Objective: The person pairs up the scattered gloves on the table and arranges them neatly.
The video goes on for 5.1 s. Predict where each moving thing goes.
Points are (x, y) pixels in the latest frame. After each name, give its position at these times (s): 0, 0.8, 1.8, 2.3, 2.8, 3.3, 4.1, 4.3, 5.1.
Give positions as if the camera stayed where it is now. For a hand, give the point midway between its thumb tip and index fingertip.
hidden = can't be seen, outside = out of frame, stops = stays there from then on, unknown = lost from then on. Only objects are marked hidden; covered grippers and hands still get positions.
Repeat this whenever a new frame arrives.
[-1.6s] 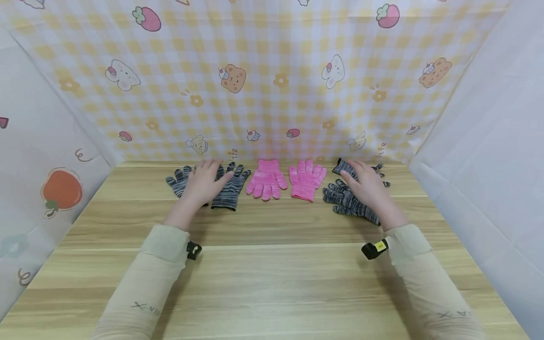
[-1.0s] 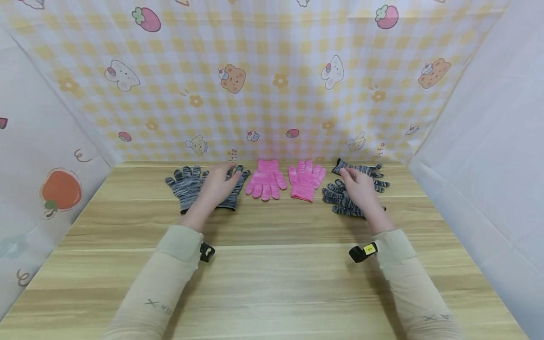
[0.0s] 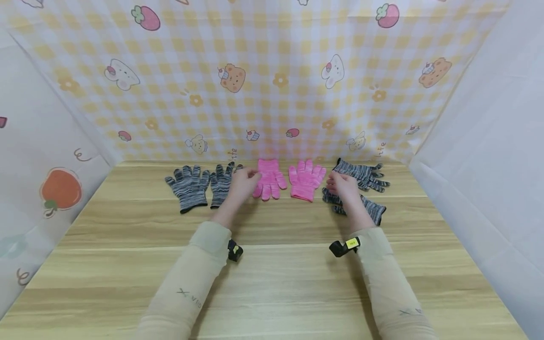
left hand: (257, 171) (274, 180) (285, 183) (287, 186) (288, 187) (289, 189) (292, 186) (292, 186) (290, 193)
right hand: (330, 173) (322, 176) (314, 180) (316, 180) (316, 180) (315, 181) (316, 183) (313, 183) (308, 187)

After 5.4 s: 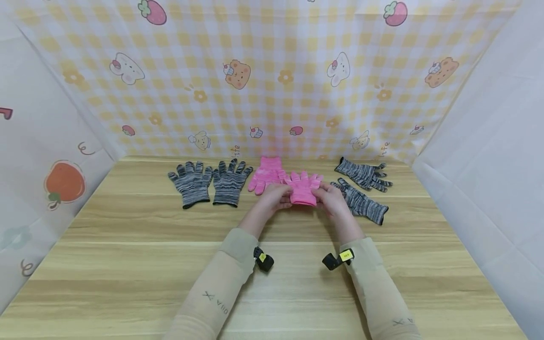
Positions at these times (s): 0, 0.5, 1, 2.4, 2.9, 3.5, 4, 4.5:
pink knit glove: (303, 190) (301, 190) (300, 191) (297, 216) (298, 224) (300, 232) stops
left hand: (291, 190) (289, 192) (287, 193) (284, 220) (284, 228) (283, 233) stops
right hand: (310, 186) (309, 187) (308, 189) (305, 214) (307, 222) (309, 230) (308, 234) (307, 238)

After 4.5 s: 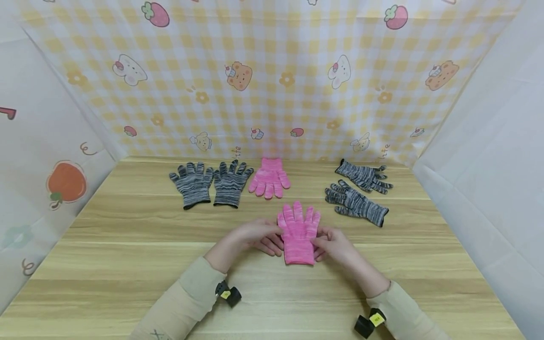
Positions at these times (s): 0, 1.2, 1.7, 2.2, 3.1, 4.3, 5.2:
left hand: (282, 238) (280, 229) (280, 242) (278, 245) (281, 235) (258, 192) (250, 174)
right hand: (308, 239) (310, 231) (307, 235) (308, 237) (310, 229) (308, 193) (301, 180)

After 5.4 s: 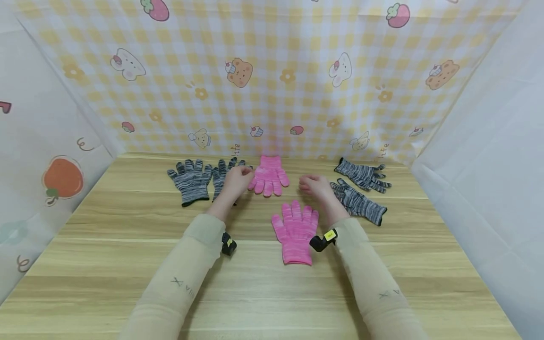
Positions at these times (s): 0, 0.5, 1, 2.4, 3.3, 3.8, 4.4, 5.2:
right hand: (299, 177) (296, 176) (291, 175) (287, 175) (285, 179) (287, 177) stops

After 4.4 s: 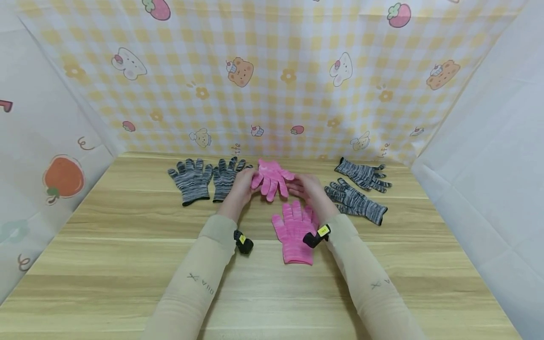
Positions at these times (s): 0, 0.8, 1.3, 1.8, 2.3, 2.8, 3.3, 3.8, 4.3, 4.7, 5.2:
pink knit glove: (272, 177) (273, 179) (275, 182) (276, 185) (276, 189) (275, 192) (275, 195) (278, 192) (279, 189) (280, 186) (279, 182)
left hand: (257, 172) (257, 174) (257, 182) (259, 185) (255, 178) (256, 177) (258, 185) (261, 186) (265, 184) stops
right hand: (290, 176) (290, 178) (287, 181) (285, 185) (287, 185) (285, 187) (284, 190) (290, 193) (292, 197) (293, 200) (292, 202)

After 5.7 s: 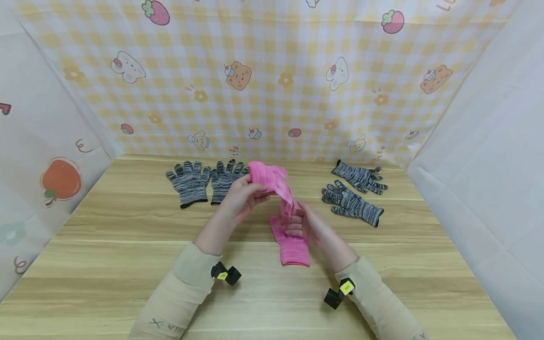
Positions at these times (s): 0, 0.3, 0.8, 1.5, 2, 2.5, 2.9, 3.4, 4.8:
pink knit glove: (274, 180) (272, 180) (270, 181) (271, 191) (274, 201) (280, 210) (284, 217) (287, 226) (294, 223)
left hand: (264, 181) (264, 180) (264, 182) (263, 195) (260, 198) (266, 202) (270, 213) (273, 219) (281, 209)
right hand: (288, 208) (287, 210) (291, 202) (297, 197) (297, 200) (301, 197) (301, 199) (299, 201) (315, 200)

